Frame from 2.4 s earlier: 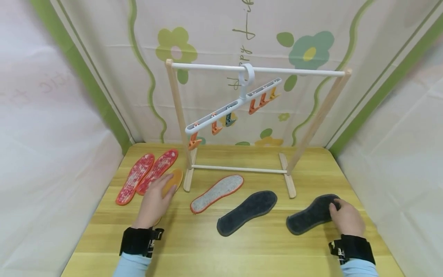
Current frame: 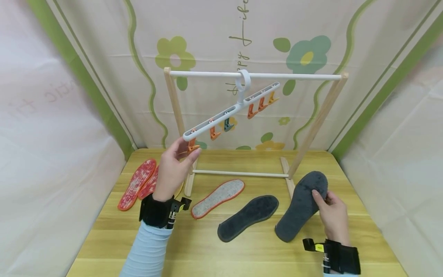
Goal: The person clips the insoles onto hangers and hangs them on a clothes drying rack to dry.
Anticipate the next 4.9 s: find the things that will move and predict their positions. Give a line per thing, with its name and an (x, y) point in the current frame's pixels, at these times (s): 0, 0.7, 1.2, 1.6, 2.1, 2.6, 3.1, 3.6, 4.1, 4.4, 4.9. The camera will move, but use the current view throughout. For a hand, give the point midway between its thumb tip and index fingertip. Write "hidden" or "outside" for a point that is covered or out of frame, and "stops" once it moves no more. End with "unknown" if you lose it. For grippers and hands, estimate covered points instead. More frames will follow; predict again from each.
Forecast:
dark gray insole: (302, 206) (278, 205) (264, 206) (253, 204) (244, 202) (230, 197) (216, 190) (213, 184) (212, 178) (211, 177) (208, 176)
left hand: (195, 144) (195, 140) (197, 140) (201, 144) (197, 140) (197, 141) (197, 137) (200, 136) (199, 134) stops
right hand: (318, 190) (288, 188) (270, 189) (259, 189) (246, 188) (230, 184) (217, 176) (215, 170) (213, 164) (211, 163) (209, 163)

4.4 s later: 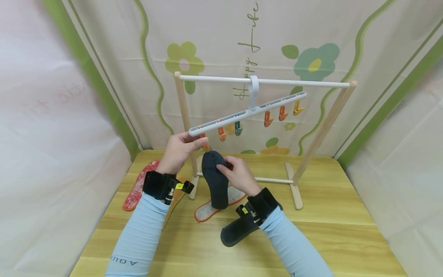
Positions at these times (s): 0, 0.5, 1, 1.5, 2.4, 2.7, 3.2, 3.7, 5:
dark gray insole: (217, 180) (214, 179) (213, 179) (210, 177) (208, 164) (206, 161) stops
left hand: (204, 136) (204, 137) (204, 137) (205, 139) (205, 134) (203, 131) (204, 130) (203, 133) (186, 182)
right hand: (217, 167) (215, 166) (213, 163) (211, 161) (209, 153) (209, 151) (217, 150) (243, 164) (273, 208)

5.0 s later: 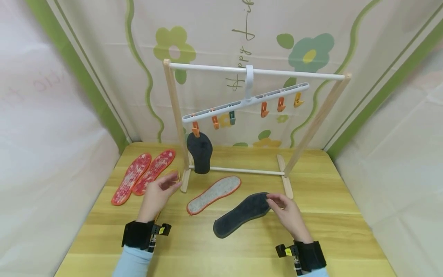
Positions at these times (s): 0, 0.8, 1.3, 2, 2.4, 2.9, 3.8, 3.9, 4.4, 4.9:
red patterned insole with gray back: (214, 195) (214, 195) (214, 195) (214, 195) (214, 195) (227, 183) (223, 181) (222, 179) (209, 178) (203, 179)
left hand: (179, 180) (158, 205) (175, 212) (209, 194) (220, 185) (222, 191) (223, 187) (223, 185) (215, 177) (217, 175)
right hand: (269, 200) (281, 214) (280, 217) (280, 217) (279, 215) (278, 213) (279, 209) (280, 207) (278, 192) (258, 167)

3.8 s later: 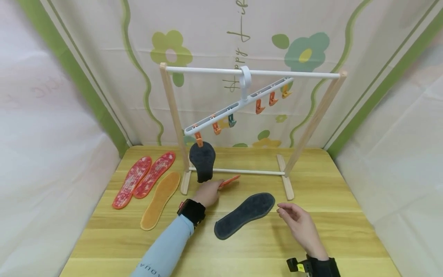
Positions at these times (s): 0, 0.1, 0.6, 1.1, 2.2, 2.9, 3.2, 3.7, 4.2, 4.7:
red patterned insole with gray back: (222, 185) (221, 184) (215, 183) (216, 182) (217, 176) (216, 173) (216, 172) (216, 169) stops
left hand: (223, 188) (223, 186) (215, 179) (216, 177) (215, 169) (214, 166) (214, 164) (214, 162) stops
right hand: (280, 210) (280, 207) (278, 193) (258, 169) (218, 126) (209, 124) (206, 125) stops

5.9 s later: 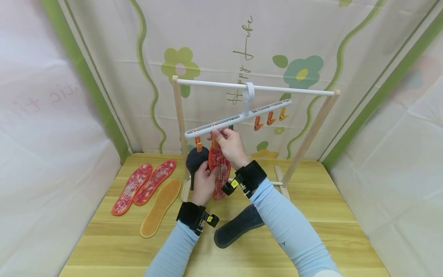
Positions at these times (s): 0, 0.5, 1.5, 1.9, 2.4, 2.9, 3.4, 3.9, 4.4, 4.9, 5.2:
red patterned insole with gray back: (220, 170) (220, 169) (224, 165) (224, 162) stops
left hand: (217, 164) (217, 164) (217, 168) (216, 168) (216, 168) (216, 172) (214, 177) (208, 187) (204, 202) (210, 216) (218, 215)
right hand: (211, 131) (210, 130) (215, 132) (216, 133) (216, 133) (222, 137) (234, 145) (260, 172) (274, 197) (283, 216) (290, 225)

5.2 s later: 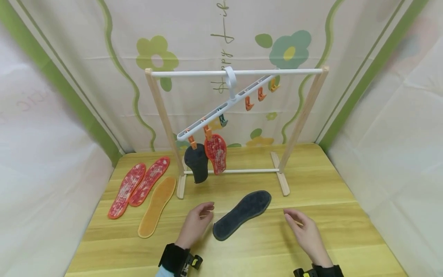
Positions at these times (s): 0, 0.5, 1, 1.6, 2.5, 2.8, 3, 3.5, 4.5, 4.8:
dark gray insole: (242, 214) (242, 214) (242, 214) (245, 212) (234, 191) (232, 188) (230, 187) (226, 187) (221, 181) (220, 176)
left hand: (213, 210) (231, 202) (245, 200) (248, 201) (231, 184) (226, 181) (223, 181) (221, 179) (213, 173) (211, 170)
right hand: (287, 213) (293, 214) (294, 214) (294, 212) (288, 186) (278, 159) (265, 140) (231, 117) (213, 122) (211, 120)

